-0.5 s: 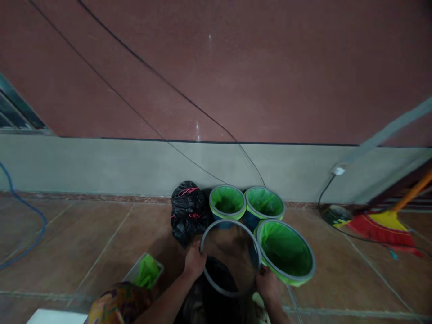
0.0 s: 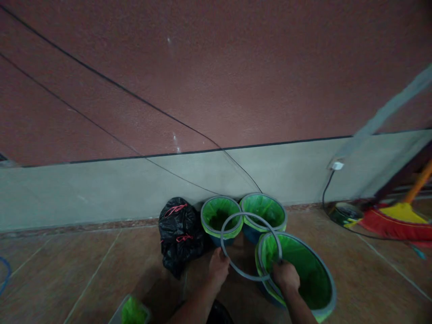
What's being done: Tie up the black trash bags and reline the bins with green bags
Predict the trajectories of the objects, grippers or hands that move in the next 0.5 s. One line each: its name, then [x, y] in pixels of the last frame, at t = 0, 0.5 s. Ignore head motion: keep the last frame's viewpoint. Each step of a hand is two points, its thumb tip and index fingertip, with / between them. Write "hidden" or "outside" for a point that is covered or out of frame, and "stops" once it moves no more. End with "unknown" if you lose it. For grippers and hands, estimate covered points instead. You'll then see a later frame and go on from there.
gray bin rim ring: [251, 247] [258, 235]
left hand: [230, 256]/[227, 250] [242, 246]/[241, 246]

